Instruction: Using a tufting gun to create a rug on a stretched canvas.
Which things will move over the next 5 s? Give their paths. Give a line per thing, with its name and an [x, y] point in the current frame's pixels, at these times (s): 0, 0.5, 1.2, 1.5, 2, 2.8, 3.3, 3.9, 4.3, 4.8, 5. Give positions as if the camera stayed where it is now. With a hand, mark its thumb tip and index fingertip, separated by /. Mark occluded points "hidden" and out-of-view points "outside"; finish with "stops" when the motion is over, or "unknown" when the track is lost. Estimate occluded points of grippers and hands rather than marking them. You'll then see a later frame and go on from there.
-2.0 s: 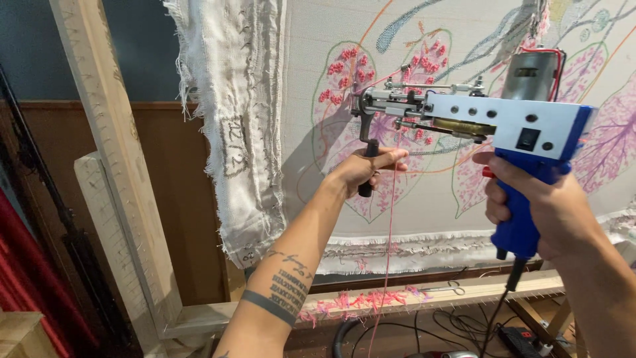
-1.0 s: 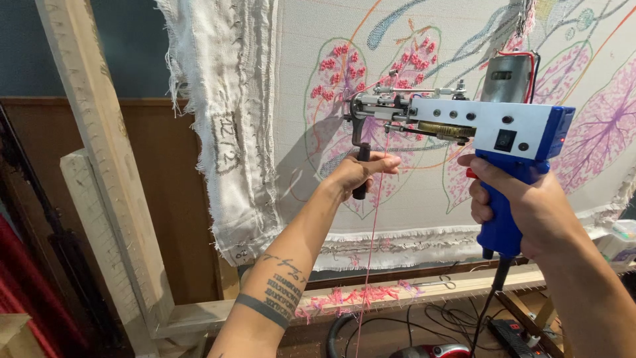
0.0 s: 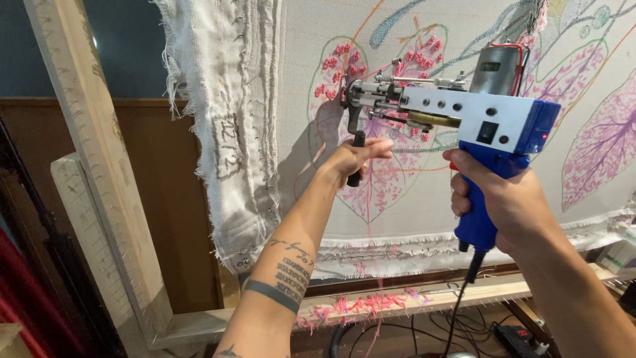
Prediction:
blue and silver tufting gun: [467, 116] [532, 132] [512, 135] [495, 126] [450, 123] [470, 116] [551, 122] [565, 138] [593, 139] [594, 151] [600, 148]
left hand: [388, 147]/[388, 149] [413, 161]/[418, 168] [412, 176]/[406, 182] [405, 163]/[402, 168] [388, 147]/[380, 149] [392, 143]/[391, 139] [430, 159]/[430, 164] [428, 183]/[423, 184] [440, 156]/[444, 163] [439, 165]/[441, 174] [443, 162]/[443, 172]
right hand: [456, 159]/[452, 158] [526, 181]/[508, 177] [510, 182]/[494, 180] [490, 170]/[478, 170] [443, 158]/[448, 171] [459, 153]/[458, 155] [550, 172]/[533, 168] [562, 190]/[540, 181] [584, 197]/[559, 184] [589, 206]/[560, 193] [594, 200]/[564, 189]

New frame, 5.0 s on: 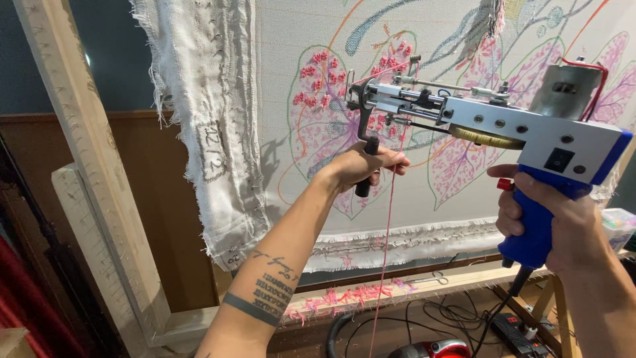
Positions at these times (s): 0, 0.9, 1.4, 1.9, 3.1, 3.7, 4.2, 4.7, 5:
blue and silver tufting gun: [525, 135] [535, 156] [510, 149] [492, 134] [420, 122] [429, 115] [488, 141] [513, 181] [509, 187]
left hand: [402, 155]/[404, 165] [420, 169]/[419, 182] [404, 166]/[405, 175] [393, 154]/[395, 164] [363, 141]/[363, 152] [366, 134]/[367, 142] [390, 157]/[396, 160] [388, 134]/[364, 153] [339, 112]/[332, 96]
right hand: [518, 180]/[498, 172] [541, 197]/[500, 190] [506, 195]/[484, 189] [489, 177]/[468, 172] [409, 158]/[409, 163] [420, 152]/[415, 155] [482, 185]/[464, 174] [505, 215]/[480, 197] [507, 223]/[482, 207]

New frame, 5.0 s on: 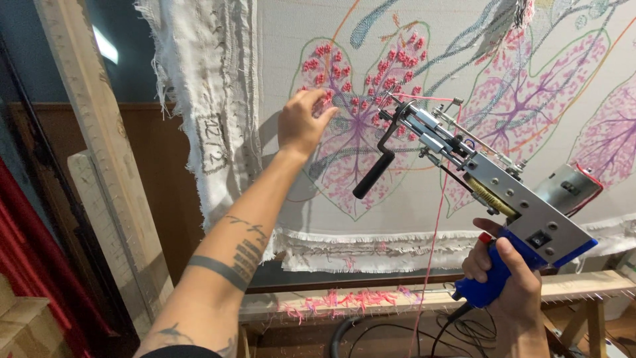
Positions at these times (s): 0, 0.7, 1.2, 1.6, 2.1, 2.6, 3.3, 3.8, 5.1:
blue and silver tufting gun: [510, 202] [511, 202] [511, 196] [519, 195] [524, 196] [533, 195] [534, 196] [542, 200] [563, 210]
left hand: [334, 109]/[327, 93] [338, 121]/[338, 118] [338, 96]/[340, 93] [334, 113]/[336, 114] [334, 98]/[336, 100] [339, 114]/[332, 103] [350, 127]/[344, 128] [355, 107]/[333, 61] [420, 150]/[404, 127]
right hand: [501, 244]/[478, 222] [500, 240]/[475, 221] [503, 237]/[478, 219] [515, 234]/[488, 215] [520, 236]/[491, 220] [529, 236]/[499, 221] [533, 239]/[500, 221] [535, 245]/[504, 228] [562, 250]/[526, 229]

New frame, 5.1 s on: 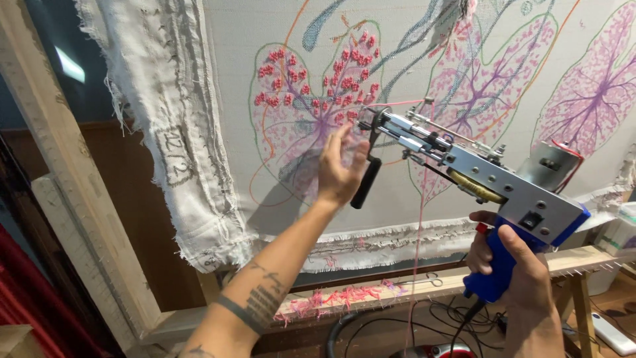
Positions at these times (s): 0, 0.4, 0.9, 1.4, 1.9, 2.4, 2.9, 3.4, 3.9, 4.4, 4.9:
blue and silver tufting gun: [502, 192] [481, 196] [476, 194] [474, 190] [455, 172] [419, 147] [411, 150] [384, 144] [361, 143] [385, 137] [431, 140]
left hand: [365, 147]/[354, 125] [379, 186]/[387, 181] [375, 193]/[386, 193] [378, 203]/[380, 204] [354, 175]/[361, 171] [341, 174]/[342, 169] [340, 177]/[341, 171] [331, 170]/[333, 166] [325, 158]/[328, 163] [323, 163]/[340, 151] [342, 169]/[351, 174]
right hand: [503, 232]/[472, 215] [482, 234]/[455, 218] [482, 231]/[455, 216] [481, 226]/[454, 215] [456, 211]/[440, 204] [414, 186]/[400, 189] [405, 188]/[392, 192] [369, 182]/[365, 186] [334, 175]/[336, 184] [367, 175]/[361, 177] [425, 188]/[407, 182]

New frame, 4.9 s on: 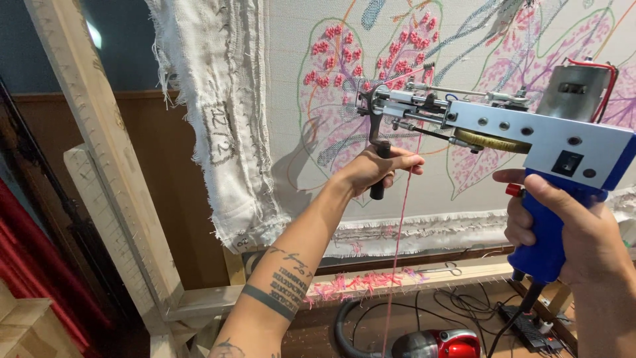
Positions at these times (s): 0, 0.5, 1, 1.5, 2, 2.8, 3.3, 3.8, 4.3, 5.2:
blue and silver tufting gun: [530, 138] [504, 145] [510, 151] [510, 151] [505, 147] [489, 139] [439, 136] [439, 130] [497, 140] [525, 153]
left hand: [417, 160]/[420, 165] [409, 170]/[409, 172] [411, 166]/[411, 167] [411, 167]/[411, 167] [407, 164]/[407, 165] [402, 160]/[402, 163] [385, 148]/[384, 150] [380, 140]/[380, 145] [404, 156]/[415, 155] [417, 166]/[422, 163]
right hand: [532, 184]/[501, 176] [505, 203]/[485, 189] [510, 208]/[487, 191] [512, 205]/[485, 191] [505, 203]/[477, 185] [490, 195]/[467, 183] [432, 185]/[422, 176] [429, 175]/[419, 169] [495, 194]/[474, 178] [525, 213]/[496, 197]

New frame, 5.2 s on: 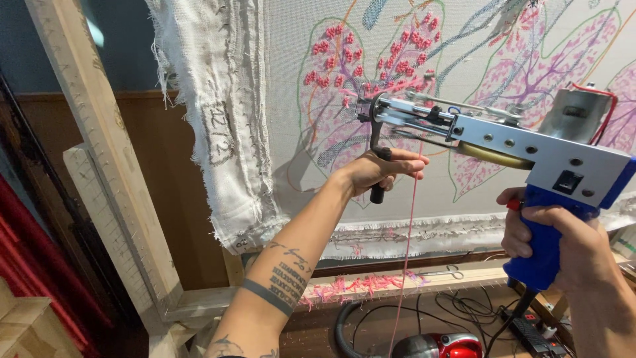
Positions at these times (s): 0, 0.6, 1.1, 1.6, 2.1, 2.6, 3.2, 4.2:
blue and silver tufting gun: [534, 152] [505, 146] [478, 136] [445, 127] [460, 123] [523, 136] [566, 153] [532, 156]
left hand: [420, 165]/[426, 163] [408, 161]/[412, 164] [399, 153]/[403, 157] [388, 135]/[387, 143] [391, 130]/[392, 136] [414, 152]/[424, 156] [384, 126]/[361, 130] [407, 162]/[410, 159]
right hand: [533, 215]/[503, 198] [505, 205]/[477, 185] [477, 188]/[456, 175] [437, 176]/[428, 170] [453, 172]/[440, 163] [524, 196]/[493, 177] [562, 214]/[527, 189] [536, 218]/[505, 192]

